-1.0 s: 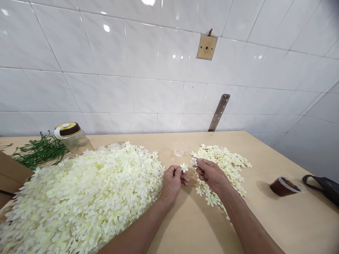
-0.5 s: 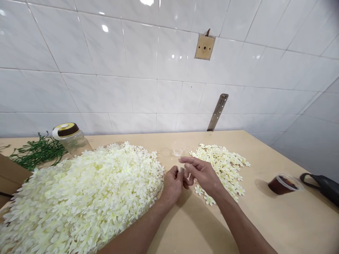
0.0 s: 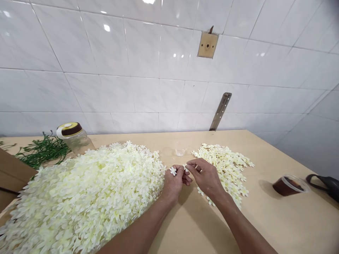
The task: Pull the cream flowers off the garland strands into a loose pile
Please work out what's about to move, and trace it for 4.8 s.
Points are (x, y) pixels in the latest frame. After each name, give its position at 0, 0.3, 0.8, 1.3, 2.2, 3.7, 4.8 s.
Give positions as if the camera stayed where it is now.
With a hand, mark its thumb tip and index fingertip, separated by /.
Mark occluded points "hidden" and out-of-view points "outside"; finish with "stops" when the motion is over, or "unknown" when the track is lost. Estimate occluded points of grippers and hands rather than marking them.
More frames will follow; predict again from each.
small stack of cream flowers: (186, 170) (186, 170) (192, 162) (187, 167) (188, 170) (185, 167) (188, 170)
left hand: (186, 166)/(186, 172) (186, 166)/(187, 173) (169, 156)/(178, 161) (188, 167)/(189, 170) (189, 167)/(189, 171) stops
right hand: (190, 166)/(188, 166) (189, 167)/(187, 168) (193, 160)/(193, 163) (190, 164)/(188, 167) (191, 165)/(189, 171) (188, 166)/(187, 171) (190, 165)/(192, 174)

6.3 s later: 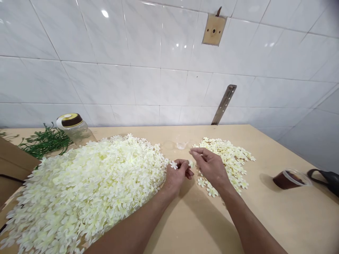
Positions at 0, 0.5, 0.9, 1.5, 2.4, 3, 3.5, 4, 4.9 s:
small stack of cream flowers: (190, 163) (186, 161) (187, 161) (195, 153) (190, 160) (189, 162) (188, 161) (186, 161) (189, 162)
left hand: (190, 161)/(190, 168) (187, 159)/(187, 164) (187, 159)/(187, 165) (173, 148)/(179, 151) (189, 160)/(190, 164) (189, 162)/(190, 167) (195, 168)/(196, 174) (187, 160)/(188, 165) (188, 160)/(188, 165)
right hand: (192, 155)/(190, 152) (188, 159)/(188, 160) (191, 158)/(191, 164) (196, 152)/(196, 160) (193, 156)/(194, 165) (197, 151)/(198, 161) (191, 156)/(188, 157) (189, 159)/(190, 160) (192, 157)/(193, 166)

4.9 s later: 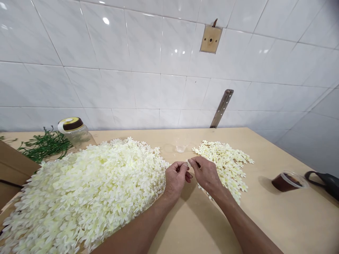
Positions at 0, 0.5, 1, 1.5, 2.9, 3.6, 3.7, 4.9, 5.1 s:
single cream flower: hidden hidden hidden hidden (194, 163) (192, 166) (192, 166) (163, 165) (161, 163)
left hand: (188, 163)/(188, 168) (187, 166)/(188, 168) (187, 167)/(188, 169) (188, 167)/(189, 170) (188, 166)/(188, 170) (188, 168)/(189, 170) (188, 168)/(189, 170) (191, 173)/(189, 173) (191, 172)/(189, 172)
right hand: (191, 160)/(193, 169) (190, 161)/(193, 171) (190, 163)/(190, 169) (190, 161)/(193, 170) (196, 160)/(194, 160) (194, 162)/(196, 163) (195, 160)/(197, 163) (160, 158)/(163, 162) (159, 159)/(161, 162)

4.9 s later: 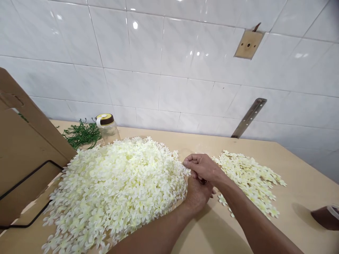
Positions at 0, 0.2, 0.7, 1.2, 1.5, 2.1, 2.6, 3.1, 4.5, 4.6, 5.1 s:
small stack of cream flowers: hidden hidden hidden hidden (214, 174) (218, 178) (219, 175) (215, 173) (209, 170) (209, 170) (206, 174)
left hand: (213, 184)/(211, 184) (214, 183)/(211, 183) (215, 184)/(213, 185) (214, 181)/(213, 186) (212, 175)/(212, 179) (216, 176)/(214, 181) (212, 170)/(212, 177) (210, 169)/(212, 176) (207, 167)/(205, 172) (208, 168)/(207, 174) (203, 169)/(206, 177)
right hand: (184, 163)/(186, 167) (182, 163)/(183, 167) (180, 163)/(181, 171) (188, 157)/(184, 156) (219, 165)/(216, 171) (222, 174)/(224, 183) (224, 170)/(224, 182) (221, 170)/(221, 181) (210, 168)/(213, 177) (211, 167)/(214, 177) (209, 172)/(210, 183)

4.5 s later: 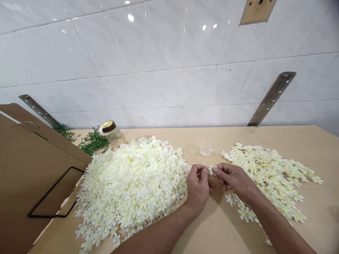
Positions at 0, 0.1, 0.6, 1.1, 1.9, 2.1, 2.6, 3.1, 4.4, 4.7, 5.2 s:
small stack of cream flowers: (211, 171) (212, 170) (207, 175) (207, 179) (207, 176) (206, 175) (208, 174) (209, 177) (214, 184) hidden hidden
single cream flower: hidden hidden hidden hidden hidden hidden hidden (215, 169) (208, 164) (194, 168) (194, 169)
left hand: (208, 168)/(208, 172) (209, 169)/(210, 174) (203, 170)/(208, 177) (202, 171)/(208, 179) (204, 171)/(205, 180) (203, 172)/(205, 181) (211, 176)/(210, 178) (209, 176)/(208, 181) (215, 182)/(212, 187) stops
right hand: (212, 169)/(217, 177) (212, 168)/(217, 177) (209, 174)/(212, 185) (207, 176)/(213, 187) (209, 170)/(213, 186) (208, 171)/(209, 181) (210, 172)/(213, 178) (218, 168)/(219, 173) (208, 163)/(211, 164) (196, 165)/(200, 165) (195, 163)/(198, 167)

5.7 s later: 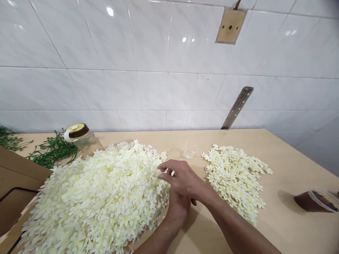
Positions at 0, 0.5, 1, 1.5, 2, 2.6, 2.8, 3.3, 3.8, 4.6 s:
single cream flower: hidden hidden hidden hidden hidden (204, 172) (204, 172) (178, 164) hidden hidden
left hand: (195, 178)/(193, 188) (190, 177)/(191, 184) (188, 176)/(190, 182) (190, 176)/(194, 184) (192, 177)/(192, 183) (193, 178)/(192, 185) (193, 178)/(193, 187) (196, 180)/(194, 187) (189, 176)/(191, 182) (189, 177)/(191, 181)
right hand: (162, 173)/(159, 170) (193, 179)/(196, 190) (199, 177)/(201, 187) (198, 176)/(203, 190) (197, 181)/(200, 193) (206, 174)/(208, 180) (207, 171)/(209, 182) (180, 164)/(181, 169) (191, 166)/(191, 173) (195, 179)/(200, 187)

